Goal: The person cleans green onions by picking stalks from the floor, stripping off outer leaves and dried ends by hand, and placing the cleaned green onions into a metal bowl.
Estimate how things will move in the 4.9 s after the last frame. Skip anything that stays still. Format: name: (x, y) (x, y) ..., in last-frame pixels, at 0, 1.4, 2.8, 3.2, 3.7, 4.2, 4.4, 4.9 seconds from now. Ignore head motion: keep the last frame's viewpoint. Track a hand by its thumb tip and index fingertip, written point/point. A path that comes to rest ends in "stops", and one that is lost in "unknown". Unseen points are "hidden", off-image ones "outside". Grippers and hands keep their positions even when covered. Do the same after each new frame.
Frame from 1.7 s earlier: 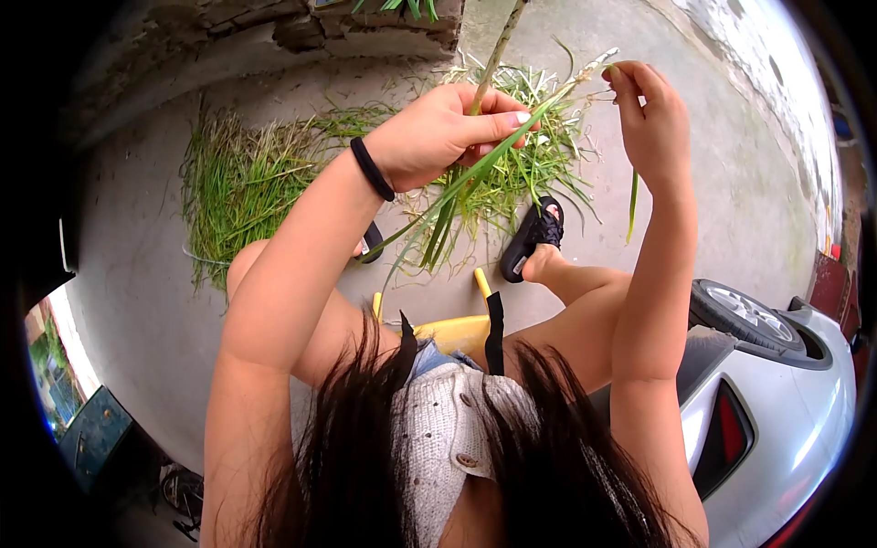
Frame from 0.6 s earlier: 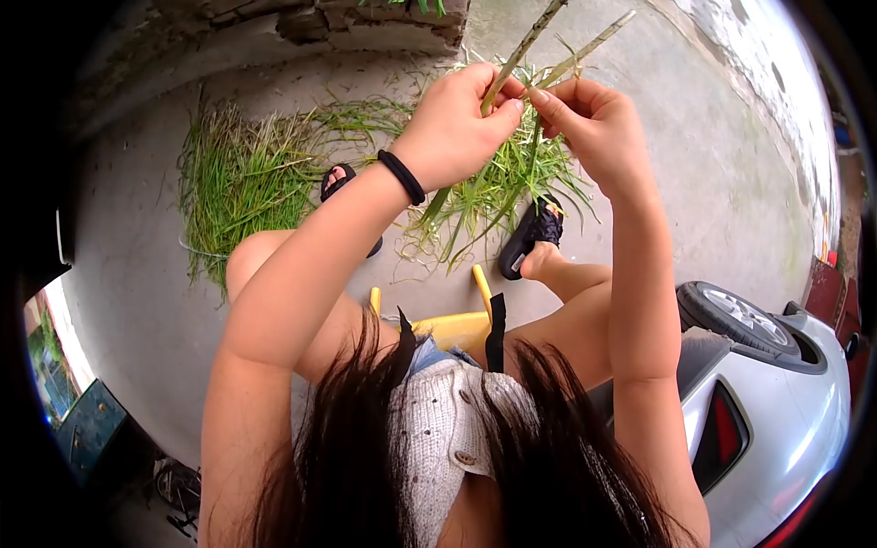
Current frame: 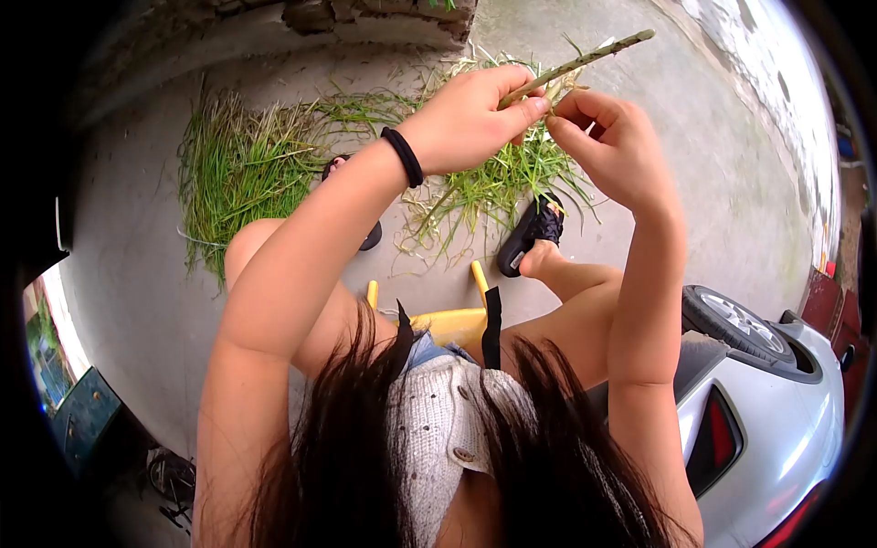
thin green onion: (547, 118) (729, 160) (590, 100) (636, 87) (698, 149) (595, 100) (591, 98) (624, 89)
long leafy green onion: (510, 100) (500, 117) (527, 106) (534, 123) (537, 131) (528, 119) (526, 115) (542, 121)
left hand: (540, 110)/(535, 110) (508, 113)/(502, 111) (526, 75)/(551, 85) (548, 112)/(548, 115) (541, 120)/(549, 132) (548, 117)/(538, 120) (541, 116)/(529, 120) (543, 118)/(545, 134)
right hand: (563, 125)/(569, 129) (744, 165)/(729, 184) (548, 83)/(545, 84) (591, 77)/(593, 72) (704, 75)/(700, 77) (551, 82)/(550, 94) (554, 82)/(545, 89) (594, 70)/(585, 78)

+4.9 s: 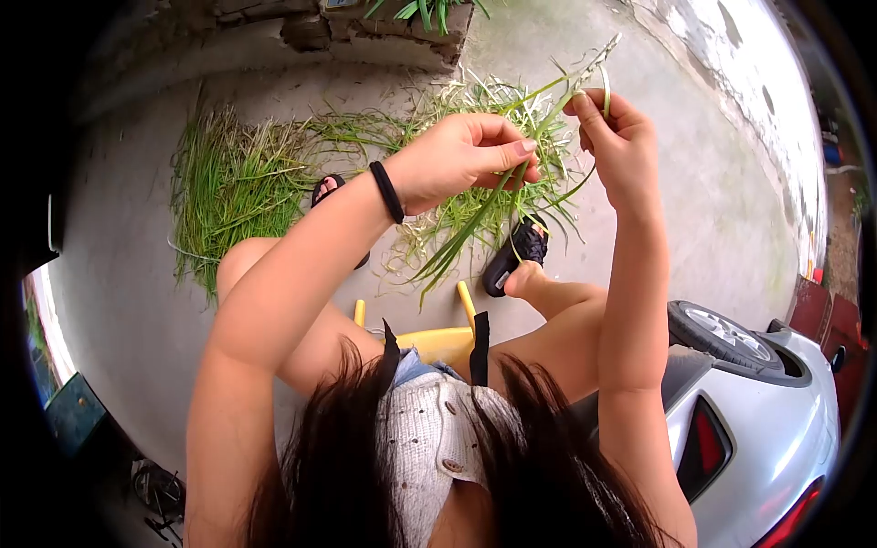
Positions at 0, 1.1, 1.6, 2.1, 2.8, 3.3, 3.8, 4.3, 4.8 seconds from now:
thin green onion: (606, 116) (665, 147) (571, 147) (579, 149) (649, 162) (572, 141) (650, 144) (645, 139) (669, 159)
long leafy green onion: (528, 148) (524, 151) (511, 155) (524, 132) (497, 146) (515, 129) (532, 150) (528, 147) (520, 147)
left hand: (528, 146)/(530, 161) (524, 143)/(537, 164) (519, 139)/(527, 137) (526, 131)/(529, 122) (512, 122)/(528, 131) (521, 115)/(532, 138) (532, 137)/(540, 170) (526, 145)/(531, 159) (521, 144)/(529, 163)
right hand: (577, 99)/(569, 106) (652, 102)/(645, 95) (529, 128)/(530, 136) (551, 121)/(546, 134) (685, 97)/(669, 103) (544, 107)/(537, 113) (676, 85)/(666, 84) (635, 86)/(631, 95) (696, 97)/(683, 110)

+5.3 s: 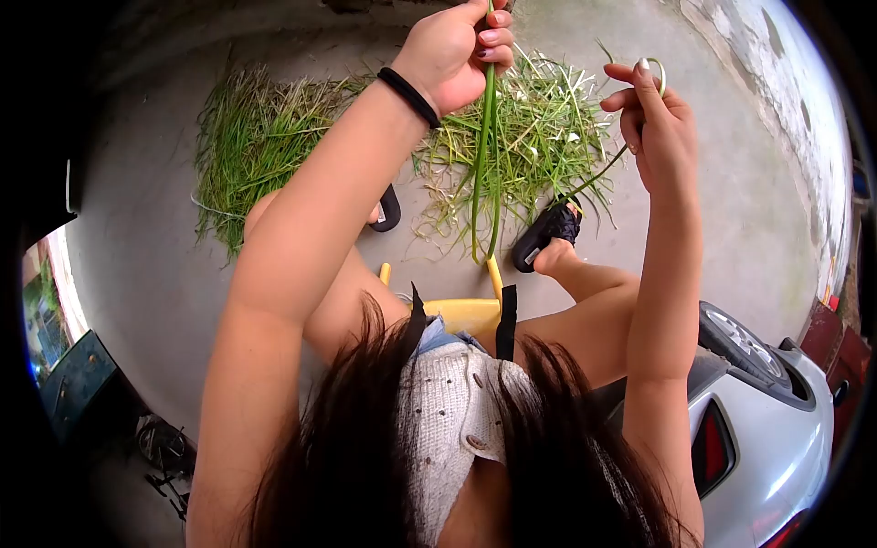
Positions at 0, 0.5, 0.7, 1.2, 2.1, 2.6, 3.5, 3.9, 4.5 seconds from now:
thin green onion: (623, 148) (523, 129) (541, 119) (578, 147) (573, 134) (542, 86) (555, 92) (554, 116) (472, 10)
long leafy green onion: (491, 75) (485, 78) (476, 64) (461, 37) (554, 118) (502, 60) (512, 84) (515, 90) (462, 23)
left hand: outside/(500, 3) outside outside outside (583, 103)/(599, 121) (530, 31)/(548, 40) (561, 54)/(579, 71) (550, 58)/(568, 68) outside
right hand: (636, 72)/(612, 69) (510, 119)/(464, 127) (520, 126)/(484, 120) (562, 105)/(540, 103) (622, 67)/(553, 89) (570, 103)/(537, 107) (578, 102)/(544, 83) (589, 100)/(557, 88) (559, 134)/(535, 135)

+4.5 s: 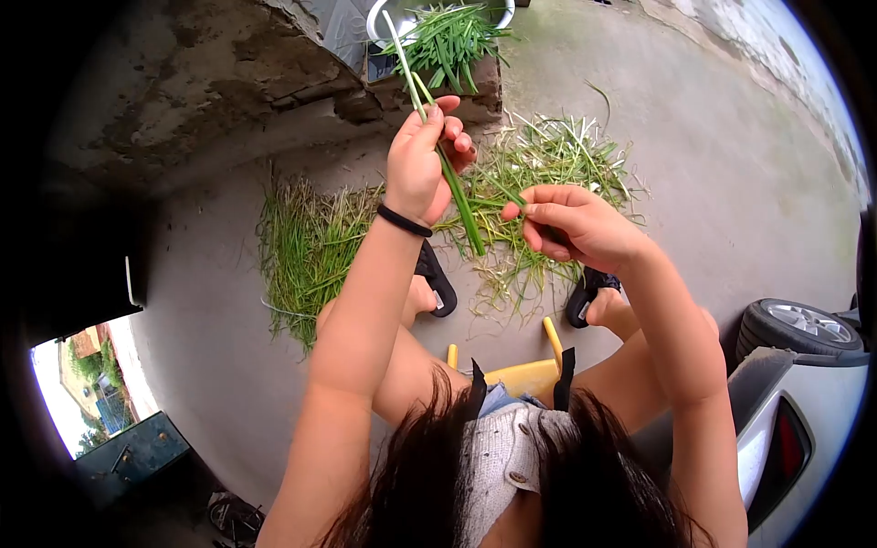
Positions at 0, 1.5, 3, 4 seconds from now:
slender green onion: hidden hidden (422, 193) (574, 134)
left hand: (435, 107)/(457, 102) (480, 220)/(491, 210) (426, 195)/(427, 193) (564, 150)/(558, 138)
right hand: (530, 211)/(513, 218) (545, 281)/(546, 275) (564, 290)/(574, 276) (584, 119)/(579, 110)

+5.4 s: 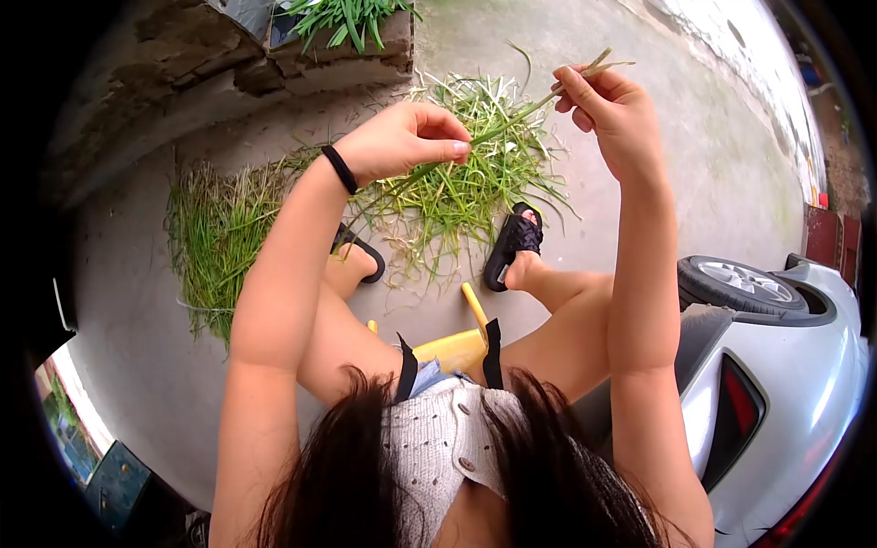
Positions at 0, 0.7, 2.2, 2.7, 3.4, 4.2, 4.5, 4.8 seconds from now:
slender green onion: (486, 137) (490, 137) (477, 148) (477, 151) (457, 150) (458, 165) (462, 158) (464, 174)
left hand: (467, 151)/(468, 145) (498, 137)/(491, 143) (497, 113)/(503, 154) (505, 117)/(505, 127) (484, 106)/(506, 114) (498, 120)/(517, 121) (492, 130)/(515, 120) (485, 116)/(514, 108)
right hand: (564, 76)/(558, 78) (582, 65)/(577, 92) (539, 97)/(527, 107) (516, 108)/(516, 115) (557, 113)/(556, 105) (527, 76)/(516, 92) (523, 79)/(515, 92) (541, 71)/(528, 83)

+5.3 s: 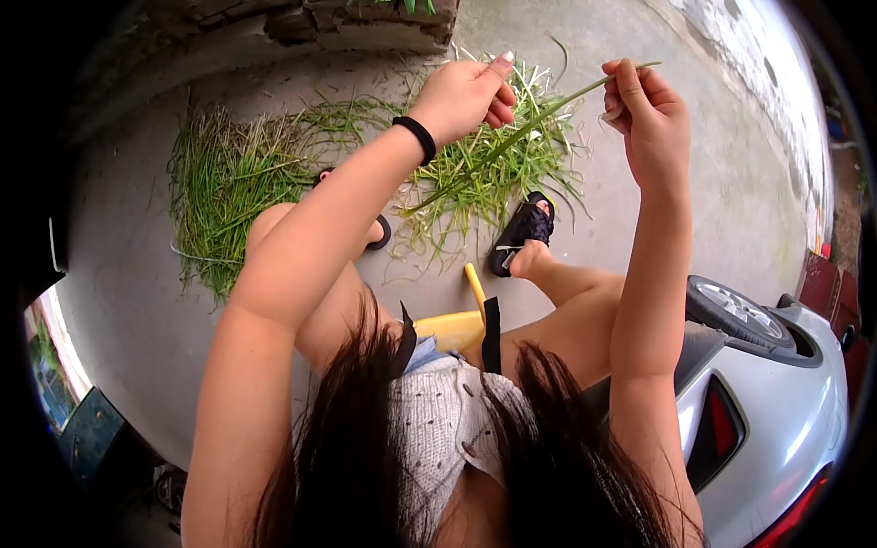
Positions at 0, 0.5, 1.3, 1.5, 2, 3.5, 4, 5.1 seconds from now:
slender green onion: (521, 134) (489, 113) (485, 109) (475, 103) (468, 84) hidden hidden hidden
small bunch of green onions: hidden hidden hidden hidden hidden hidden (269, 164) (484, 64)
left hand: (519, 61)/(513, 101) (489, 36)/(515, 43) (447, 12)/(465, 16) (426, 3)/(445, 5) outside (294, 183)/(287, 175) (281, 169)/(277, 164) (504, 64)/(480, 55)
right hand: (624, 65)/(604, 69) (548, 102)/(543, 95) (511, 117)/(490, 108) (499, 122)/(465, 125) (496, 127)/(487, 132) (449, 153)/(457, 145) (424, 143)/(425, 127) (478, 97)/(498, 56)

